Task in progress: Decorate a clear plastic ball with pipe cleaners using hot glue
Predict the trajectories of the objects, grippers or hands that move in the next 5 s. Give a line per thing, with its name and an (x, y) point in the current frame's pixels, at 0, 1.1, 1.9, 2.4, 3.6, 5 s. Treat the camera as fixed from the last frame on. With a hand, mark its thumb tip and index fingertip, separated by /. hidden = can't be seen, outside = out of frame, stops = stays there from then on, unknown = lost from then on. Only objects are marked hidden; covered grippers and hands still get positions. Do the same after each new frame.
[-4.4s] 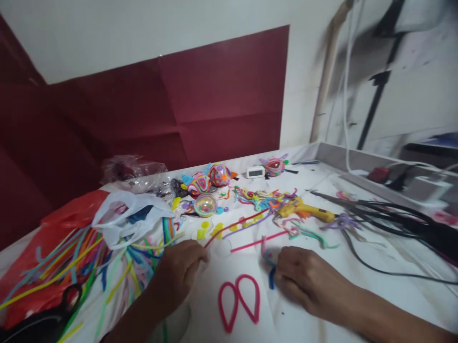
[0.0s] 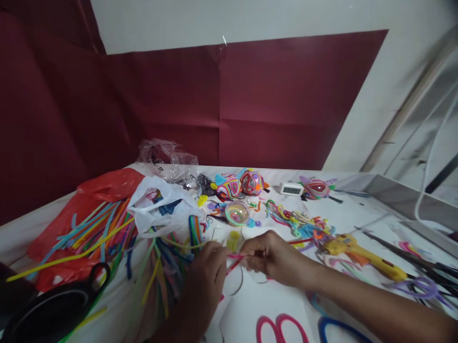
pink pipe cleaner with blue curled piece: (235, 256) (238, 260) (249, 269) (250, 275) (269, 314) (252, 267)
left hand: (223, 255)/(233, 254) (232, 260)/(235, 269) (248, 275)/(249, 283) (249, 284)/(249, 289) (261, 314)/(262, 325) (241, 280)/(249, 261)
right hand: (239, 263)/(248, 271) (243, 266)/(245, 270) (266, 269)/(255, 269) (270, 268)/(262, 269) (303, 320)/(306, 335) (286, 270)/(284, 280)

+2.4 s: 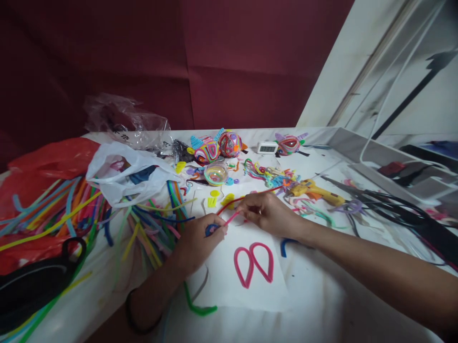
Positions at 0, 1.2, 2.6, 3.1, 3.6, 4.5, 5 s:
pink pipe cleaner with blue curled piece: (225, 222) (241, 246) (228, 216) (233, 222) (233, 226) stops
left hand: (224, 228)/(225, 233) (235, 248)/(236, 255) (218, 228)/(225, 212) (227, 230)/(234, 235) (224, 230)/(228, 233) (193, 212)/(196, 206) (95, 226)/(101, 224)
right hand: (243, 213)/(236, 215) (267, 244)/(269, 252) (256, 213)/(255, 221) (244, 217)/(235, 220) (249, 219)/(248, 227) (255, 225)/(244, 222) (255, 226)/(243, 225)

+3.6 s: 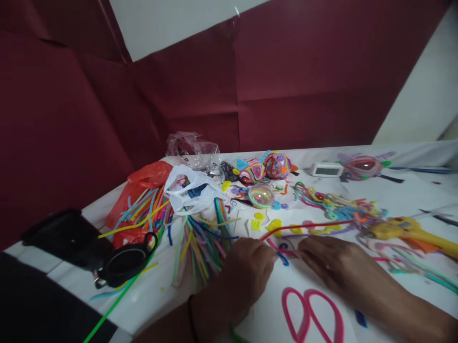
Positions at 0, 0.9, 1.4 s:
left hand: (272, 255)/(275, 260) (240, 228)/(242, 222) (167, 224)/(170, 223)
right hand: (302, 250)/(302, 260) (311, 259)/(296, 253) (311, 260)/(295, 255)

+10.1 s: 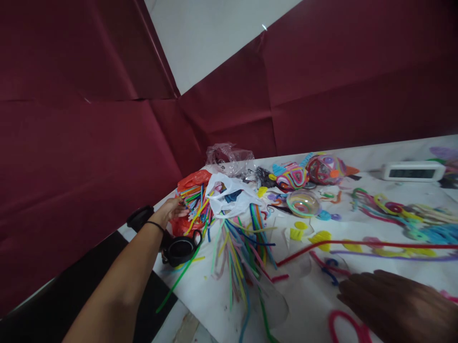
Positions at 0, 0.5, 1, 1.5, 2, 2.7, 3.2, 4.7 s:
left hand: (185, 197)/(185, 199) (182, 194)/(182, 196) (202, 208)/(202, 208) (206, 219)/(210, 218) (243, 245)/(246, 246) (265, 246)/(266, 250) (267, 245)/(271, 247) (263, 242)/(263, 246)

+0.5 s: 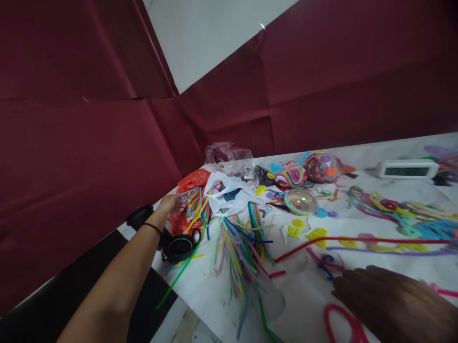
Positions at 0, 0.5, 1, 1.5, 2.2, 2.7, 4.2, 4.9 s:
light pink pipe cleaner: hidden hidden hidden hidden hidden hidden (275, 243) (261, 219)
left hand: (181, 193)/(181, 195) (201, 206)/(201, 206) (205, 217)/(209, 217) (241, 242)/(244, 243) (262, 243)/(263, 247) (264, 242)/(268, 243) (261, 239)/(261, 243) (253, 230)/(257, 228)

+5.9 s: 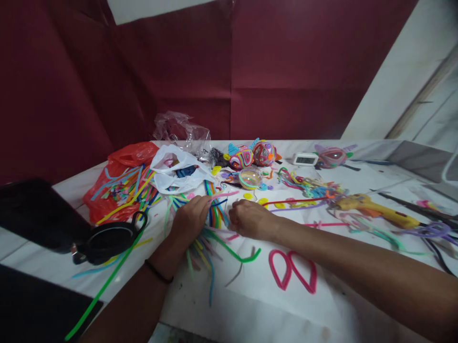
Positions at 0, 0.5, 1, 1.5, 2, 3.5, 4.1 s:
light pink pipe cleaner: (223, 195) (225, 198) (226, 199) (233, 216) (234, 216) (243, 230) (240, 233)
short hot pink pipe cleaner piece: (233, 236) (231, 240) (244, 227) (285, 221) (300, 225) (290, 235) (287, 236)
left hand: (209, 204)/(212, 201) (210, 204)/(214, 203) (212, 206)/(215, 204) (214, 208)/(214, 203) (215, 208)/(215, 206) (240, 221)/(235, 224) (229, 221)/(233, 226)
right hand: (232, 226)/(234, 227) (242, 239)/(237, 240) (263, 229)/(257, 231) (299, 224)/(294, 228) (319, 230)/(314, 233) (303, 234)/(292, 239) (300, 235)/(289, 239)

